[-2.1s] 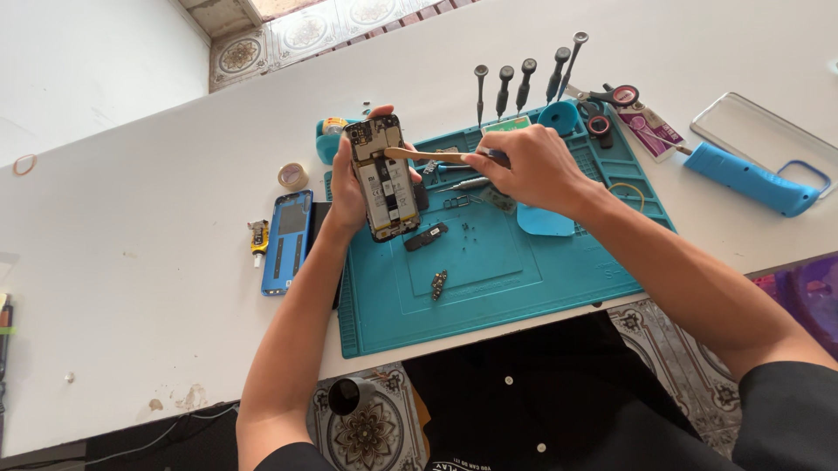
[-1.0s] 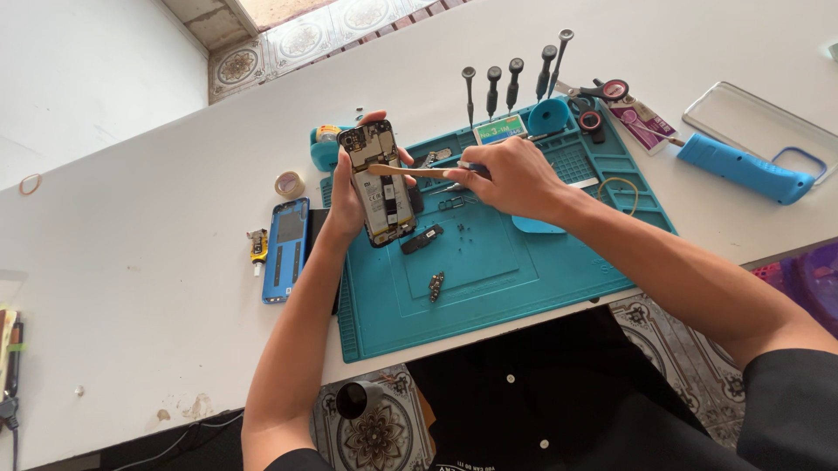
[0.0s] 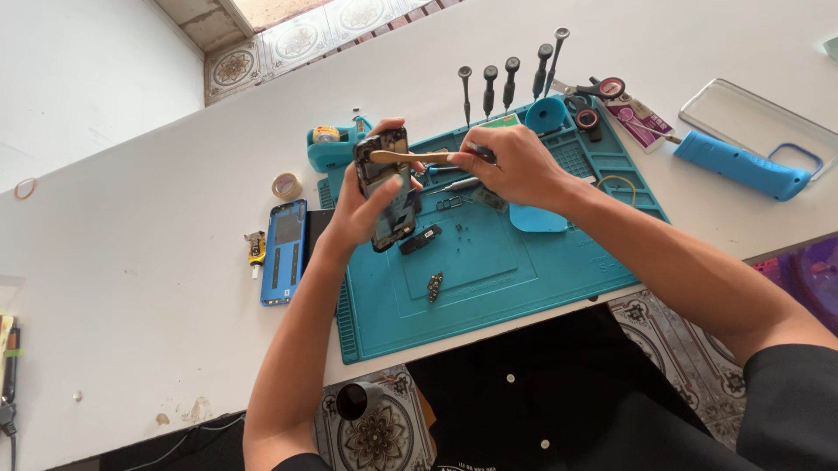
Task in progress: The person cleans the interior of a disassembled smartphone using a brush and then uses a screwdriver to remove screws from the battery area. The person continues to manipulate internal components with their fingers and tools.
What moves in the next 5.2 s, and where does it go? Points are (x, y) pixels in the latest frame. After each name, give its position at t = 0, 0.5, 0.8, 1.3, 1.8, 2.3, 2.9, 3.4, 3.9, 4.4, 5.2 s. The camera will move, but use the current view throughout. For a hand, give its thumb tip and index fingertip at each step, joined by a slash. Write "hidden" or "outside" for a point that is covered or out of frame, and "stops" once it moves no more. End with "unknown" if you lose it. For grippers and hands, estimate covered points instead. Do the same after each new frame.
opened smartphone with exposed battery: (388, 190) (389, 187) (394, 191) (402, 188) (406, 190) (398, 195) (387, 196) stops
wooden toothbrush: (424, 157) (425, 157) (430, 160) (443, 159) (437, 170) (423, 169) (410, 171) (418, 158) (414, 160) (415, 179) (416, 167)
left hand: (401, 180)/(403, 122) (405, 166)/(400, 117) (397, 190)/(417, 137) (370, 164)/(426, 120) (416, 177)/(436, 134) (410, 173)/(424, 140) (400, 176)/(403, 136) (395, 171)/(410, 144) (390, 162)/(397, 135) (334, 173)/(398, 137) (346, 184)/(406, 143)

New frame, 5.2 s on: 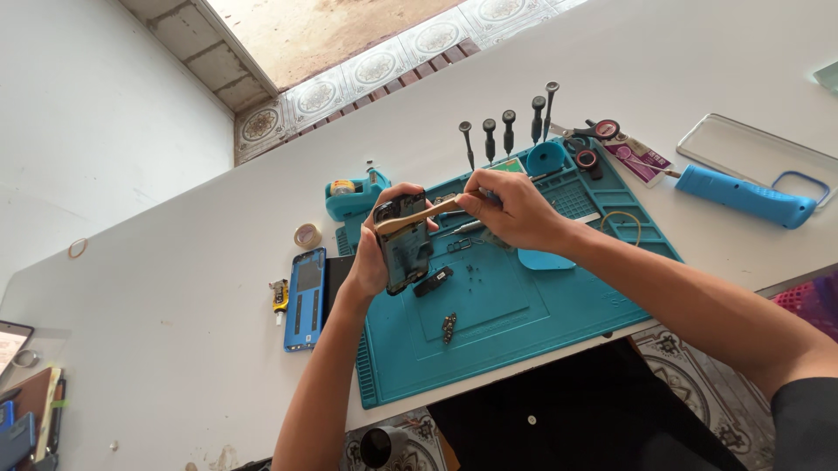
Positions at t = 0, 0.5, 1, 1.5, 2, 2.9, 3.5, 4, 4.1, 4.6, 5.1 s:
opened smartphone with exposed battery: (402, 242) (400, 241) (398, 240) (399, 239) (401, 239) (393, 237) stops
wooden toothbrush: (428, 212) (429, 205) (428, 213) (435, 208) (443, 170) (433, 212) (440, 187) (440, 197) (439, 202) (445, 171) (436, 224)
slim dark blue hand tool: (488, 195) (484, 190) (478, 202) (487, 190) (503, 170) (484, 197) (493, 179) (491, 188) (491, 190) (507, 166) (488, 197)
left hand: (363, 232)/(418, 190) (359, 229)/(412, 188) (361, 221)/(405, 185) (367, 220)/(409, 185) (371, 222)/(412, 188) (359, 212)/(399, 177) (360, 206)/(400, 173) (344, 190)/(388, 167) (346, 188)/(387, 166) (363, 200)/(395, 171) (356, 200)/(389, 174)
right hand: (451, 200)/(463, 203) (450, 192)/(469, 195) (448, 207)/(458, 206) (452, 193)/(472, 194) (466, 162)/(476, 171) (448, 203)/(462, 202) (454, 178)/(470, 185) (448, 189)/(469, 198) (446, 192)/(468, 201) (465, 161)/(479, 171) (450, 213)/(472, 216)

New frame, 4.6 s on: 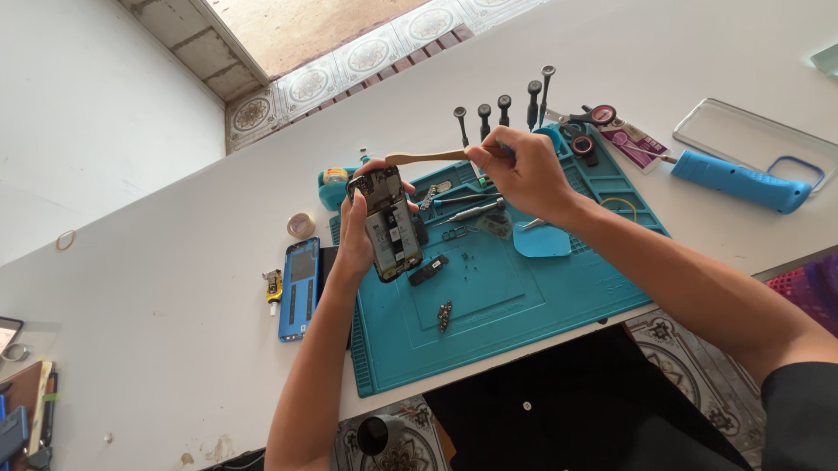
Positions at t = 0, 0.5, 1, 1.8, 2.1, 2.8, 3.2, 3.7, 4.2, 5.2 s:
wooden toothbrush: (440, 157) (430, 211) (435, 171) (456, 156) (457, 184) (457, 190) (456, 191) (456, 192) (468, 192) (468, 192)
slim dark blue hand tool: (503, 152) (483, 184) (495, 168) (495, 164) (491, 179) hidden hidden hidden (475, 205) (462, 247)
left hand: (356, 188)/(389, 158) (350, 187)/(383, 161) (354, 190)/(387, 161) (379, 215)/(382, 158) (399, 213)/(388, 162) (394, 215)/(387, 161) (388, 207)/(383, 161) (387, 203)/(381, 161) (382, 211)/(389, 164) (392, 224)/(401, 165)
right hand: (460, 147)/(474, 157) (445, 200)/(467, 203) (457, 163)/(472, 174) (476, 161)/(482, 156) (475, 184)/(477, 176) (478, 203)/(476, 181) (482, 205)/(475, 184) (478, 207)/(474, 179) (449, 219)/(434, 192) (441, 257)/(408, 219)

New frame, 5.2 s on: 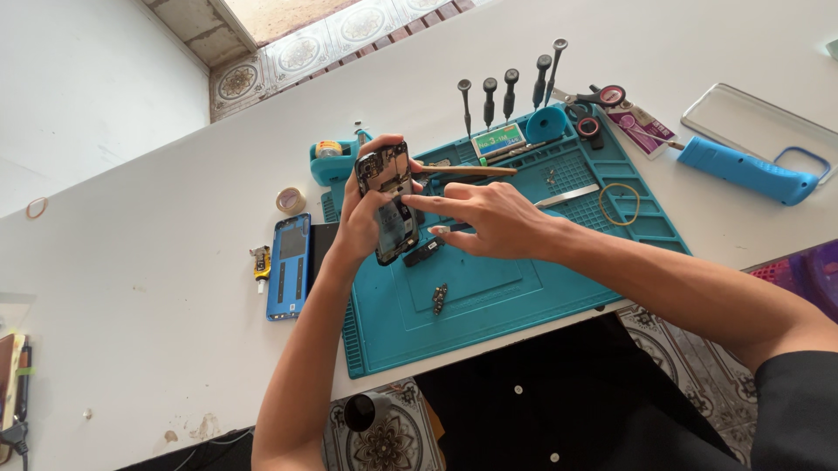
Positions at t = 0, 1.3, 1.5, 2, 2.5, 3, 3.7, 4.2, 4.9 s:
right hand: (435, 237)/(403, 196) (432, 256)/(402, 201) (433, 251)/(405, 196) (433, 248)/(405, 193) (438, 248)/(405, 206) (433, 253)/(407, 193) (436, 252)/(405, 207) (439, 250)/(398, 206) (435, 230)/(402, 190)

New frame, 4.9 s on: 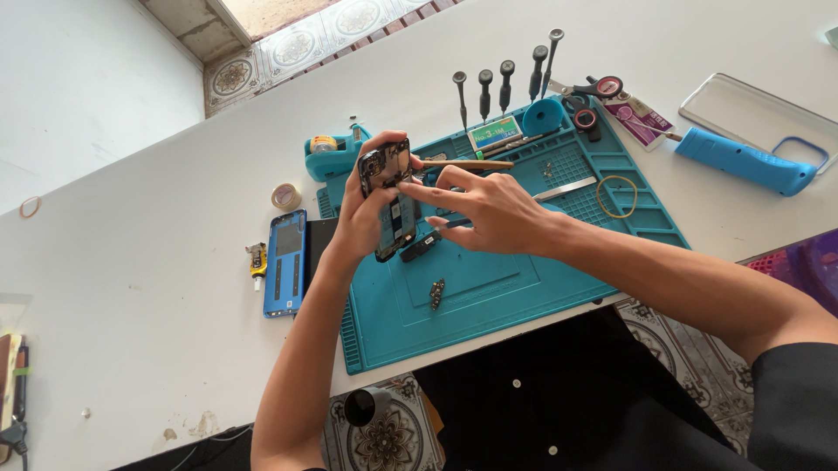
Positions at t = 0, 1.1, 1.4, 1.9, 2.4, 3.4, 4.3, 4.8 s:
opened smartphone with exposed battery: (389, 199) (395, 203) (400, 201) (408, 201) (406, 200) (397, 207) stops
slim dark blue hand tool: (457, 222) (453, 229) (464, 225) (481, 219) (476, 222) (458, 230) stops
left hand: (390, 196)/(401, 136) (405, 207)/(413, 140) (418, 215)/(414, 136) (426, 217)/(426, 154) (420, 206)/(420, 149) (403, 212)/(408, 153) stops
right hand: (432, 225)/(399, 185) (438, 232)/(403, 185) (454, 234)/(417, 178) (465, 226)/(425, 181) (459, 231)/(421, 176) (441, 235)/(406, 183) stops

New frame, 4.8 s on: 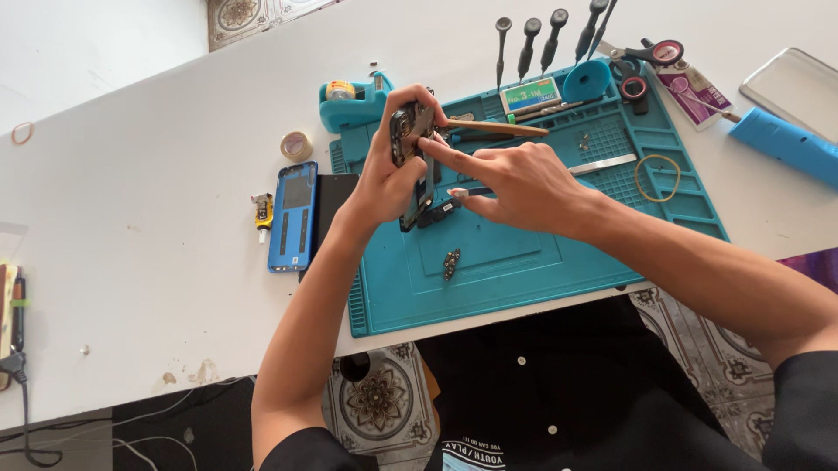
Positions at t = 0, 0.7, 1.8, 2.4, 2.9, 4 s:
opened smartphone with exposed battery: (414, 164) (413, 164) (415, 166) (416, 164) (412, 145) (457, 147)
slim dark blue hand tool: (479, 191) (482, 185) (488, 184) (486, 186) (509, 170) (498, 191)
left hand: (413, 166)/(432, 100) (411, 170)/(431, 102) (414, 176)/(440, 107) (424, 167)/(438, 107) (423, 107)/(422, 69) (453, 110)/(437, 72)
right hand: (455, 198)/(424, 138) (458, 194)/(430, 133) (461, 196)/(427, 136) (461, 196)/(433, 135) (473, 179)/(460, 111) (467, 216)/(480, 100)

